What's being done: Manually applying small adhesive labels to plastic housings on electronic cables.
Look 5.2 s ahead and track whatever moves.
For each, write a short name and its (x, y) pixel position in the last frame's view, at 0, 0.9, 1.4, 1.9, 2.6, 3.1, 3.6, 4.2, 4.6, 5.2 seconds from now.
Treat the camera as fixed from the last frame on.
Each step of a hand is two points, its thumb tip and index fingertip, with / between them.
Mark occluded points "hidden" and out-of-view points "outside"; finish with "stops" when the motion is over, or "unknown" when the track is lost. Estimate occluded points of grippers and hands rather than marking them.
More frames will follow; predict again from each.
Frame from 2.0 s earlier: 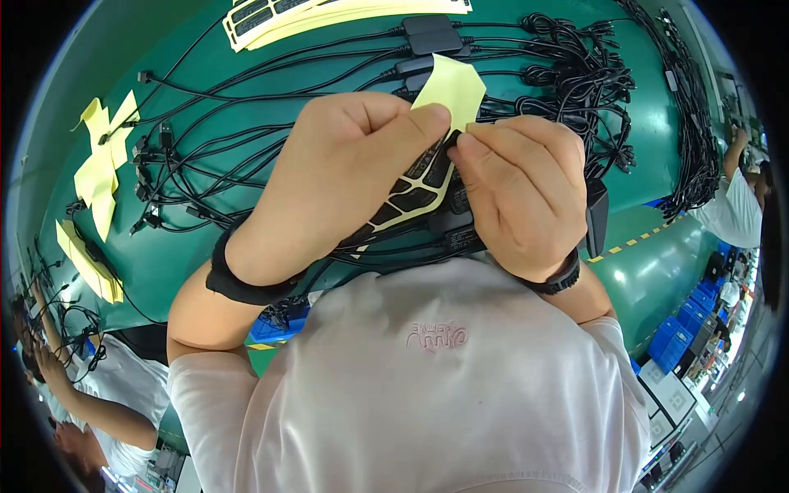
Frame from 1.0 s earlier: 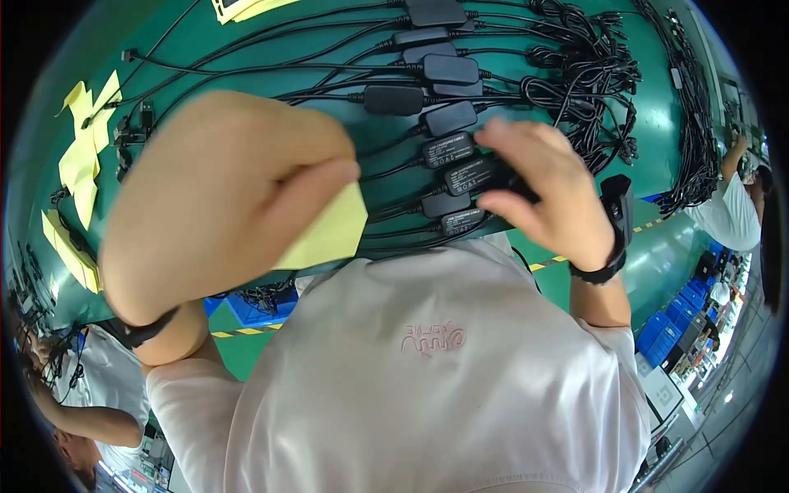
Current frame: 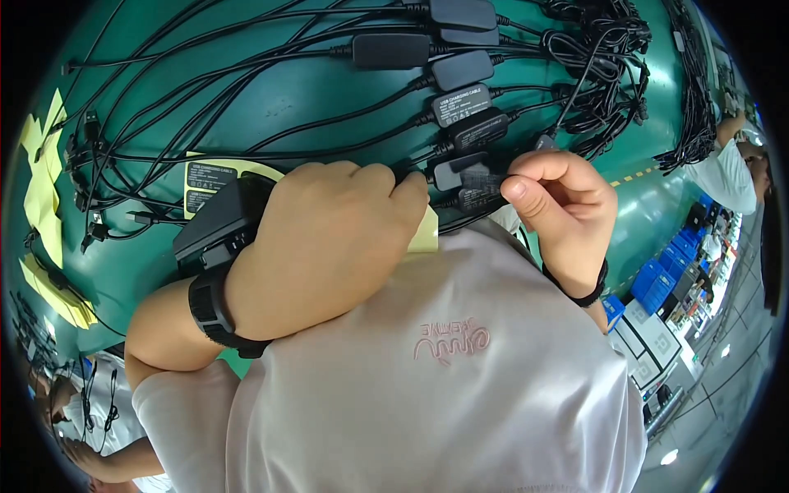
small black printed label: (482, 185) (458, 176) (460, 175) (459, 174) (462, 173) (461, 173) (460, 172) (458, 171) (459, 171) (466, 173)
left hand: (411, 211)/(406, 189) (419, 204)/(391, 207) stops
right hand: (503, 185)/(511, 174) (485, 169)/(491, 170) (483, 167)/(492, 171) (485, 166)/(491, 169) (485, 167)/(494, 171) (485, 160)/(494, 166) unknown

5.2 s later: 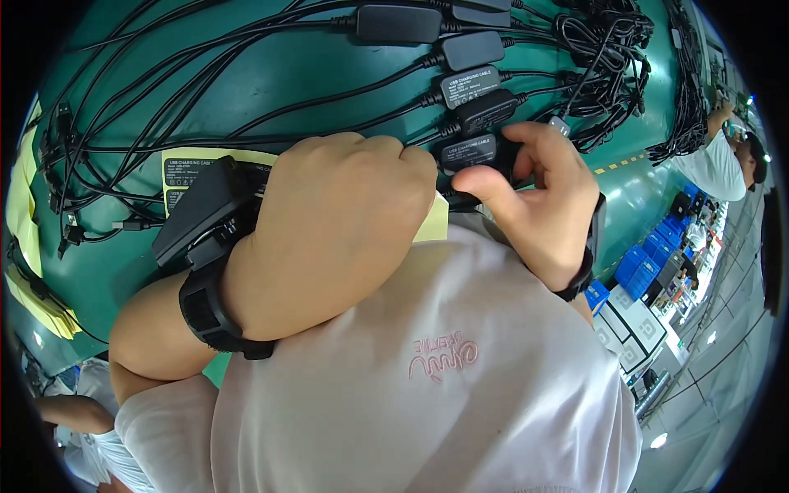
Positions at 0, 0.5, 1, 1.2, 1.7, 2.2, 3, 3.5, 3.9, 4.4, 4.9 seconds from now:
yellow label backing sheet: (253, 161) (439, 222) (488, 151) (483, 124) (489, 146) (392, 155) (219, 137) (218, 137) (217, 136) (214, 137) (411, 120)
small black printed label: hidden hidden (551, 116) (541, 69) (524, 215) (494, 44) (476, 47) stops
left hand: (419, 186)/(387, 192) (434, 172)/(410, 159) (525, 115)/(491, 116) (501, 84)/(479, 87) (452, 109)/(436, 146) (354, 128)/(411, 68) (348, 141)/(420, 72) (345, 143)/(417, 77) (344, 144)/(420, 76) (342, 141)/(415, 74) (398, 72)/outside
right hand: (465, 163)/(512, 141) (538, 113)/(541, 105) (537, 133)/(535, 89) (512, 108)/(538, 46) (532, 224)/(540, 216) (508, 43)/(513, 44) (499, 47)/(500, 46) (497, 48)/(500, 46) (495, 48)/(500, 46) (498, 42)/(533, 47) (515, 37)/(530, 42)

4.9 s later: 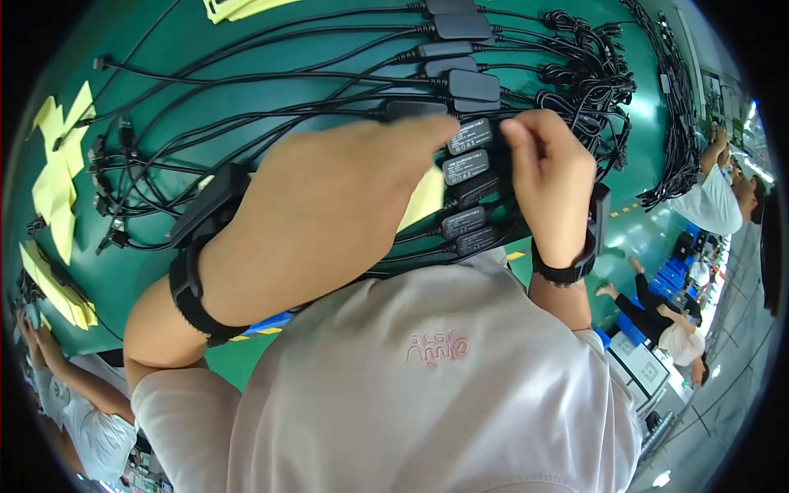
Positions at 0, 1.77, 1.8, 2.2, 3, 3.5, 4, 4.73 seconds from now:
yellow label backing sheet: (422, 200) (467, 156) (470, 157) (440, 176) (438, 190) stops
small black printed label: hidden (451, 201) (448, 206) (524, 92) (484, 97) stops
left hand: (415, 164)/(459, 113) (436, 189)/(420, 199) (434, 186)/(419, 199) (395, 170)/(381, 158) (383, 172)/(375, 161) (384, 172)/(376, 160) (385, 173)/(376, 162) (379, 168)/(374, 158)
right hand: (506, 121)/(518, 123) (445, 220)/(455, 211) (443, 228)/(450, 219) (546, 97)/(547, 93) (509, 103)/(512, 98) (506, 100)/(509, 97) (506, 101)/(510, 100) (502, 86)/(514, 91)

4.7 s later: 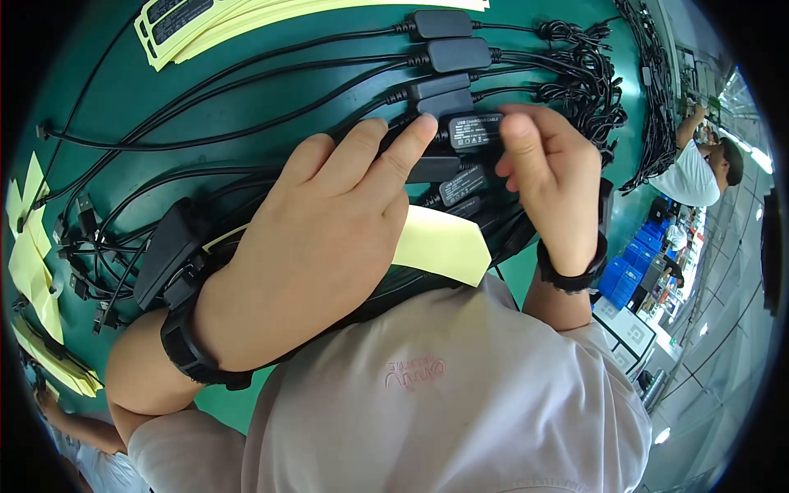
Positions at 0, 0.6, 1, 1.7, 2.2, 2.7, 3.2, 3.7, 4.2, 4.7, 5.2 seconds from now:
yellow label backing sheet: (432, 242) (438, 222) (451, 284) (437, 256) (421, 287) (428, 245) (430, 240) (436, 235) (437, 309) (366, 238) (389, 251)
small black printed label: hidden hidden hidden hidden (472, 255) hidden hidden hidden hidden (444, 167) (430, 172)
left hand: (366, 222)/(360, 212) (378, 217)/(373, 207) (422, 287)/(416, 274) (429, 249)/(425, 254) (431, 248)/(440, 258) (443, 297)/(412, 295) (442, 290)/(408, 298) (434, 282)/(392, 300) (417, 327)/(378, 333) (345, 228)/(347, 182) (342, 249)/(358, 185)
right hand: (493, 117)/(503, 116) (556, 124)/(540, 98) (472, 264)/(497, 233) (444, 269)/(470, 237) (437, 285)/(470, 235) (454, 278)/(463, 257) (445, 278)/(466, 276) (441, 277)/(462, 259) (507, 399)/(519, 400) (470, 168)/(468, 165) (452, 170)/(455, 163)

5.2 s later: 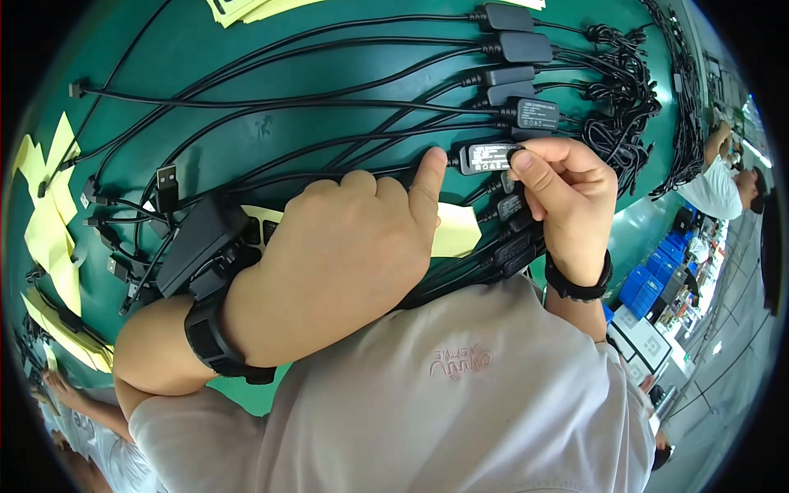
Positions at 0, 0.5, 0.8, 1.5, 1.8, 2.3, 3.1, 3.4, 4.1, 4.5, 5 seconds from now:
yellow label backing sheet: (450, 230) (451, 231) (452, 231) (453, 230) (452, 230) (452, 229) (449, 229) (473, 231) (488, 327) (508, 248) (504, 281)
small black printed label: (538, 115) (538, 115) (538, 115) (538, 115) (538, 115) (538, 115) (538, 115) (538, 115) (526, 147) (542, 164) (542, 164)
black cable with plastic housing: (538, 115) (538, 115) (538, 115) (538, 115) (538, 115) (538, 115) (538, 115) (538, 115) (526, 147) (542, 164) (542, 164)
left hand: (401, 227)/(422, 163) (398, 232)/(420, 167) (399, 229)/(420, 165) (398, 229)/(419, 165) (399, 229)/(419, 164) (398, 227)/(419, 164) (401, 225)/(423, 159) (428, 239)/(442, 184) (454, 329)/(440, 317) (454, 245)/(435, 239) (477, 289)/(453, 291)
right hand: (514, 156)/(515, 149) (512, 157)/(512, 149) (512, 156)/(512, 149) (511, 161)/(514, 152) (508, 160)/(511, 153) (499, 158)/(509, 157) (492, 214)/(507, 157) (547, 250)/(571, 152) (534, 164)/(545, 129) (666, 214)/(609, 149) (538, 266)/(564, 230)

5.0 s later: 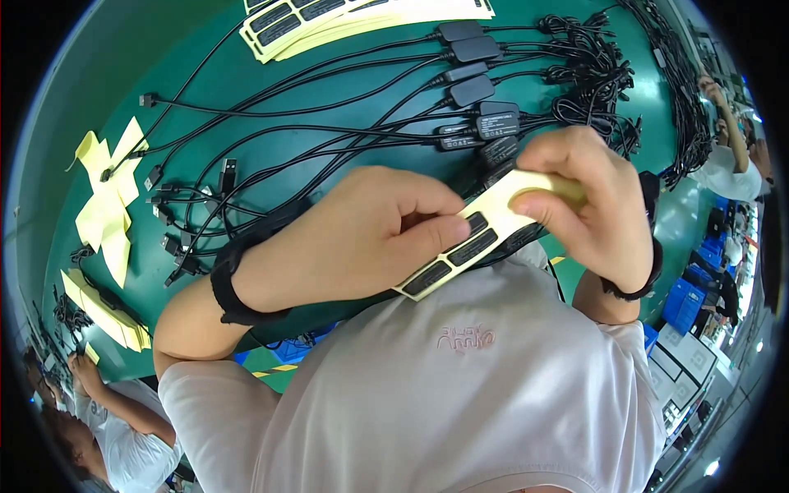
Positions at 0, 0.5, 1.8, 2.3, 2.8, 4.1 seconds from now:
yellow label backing sheet: (487, 222) (487, 178) (499, 227) (500, 228) (499, 227) (512, 207)
small black printed label: (475, 224) (483, 206) (509, 112) (507, 124) stops
left hand: (462, 227)/(447, 239) (469, 216)/(470, 225) (442, 215)/(443, 204) (445, 216)/(440, 207) (444, 214)/(438, 207) (475, 199)/(468, 191)
right hand: (517, 208)/(530, 169) (485, 220)/(489, 187) (525, 112)/(527, 113) (525, 123)/(524, 122) (520, 120)/(521, 118) (548, 171)/(550, 108)

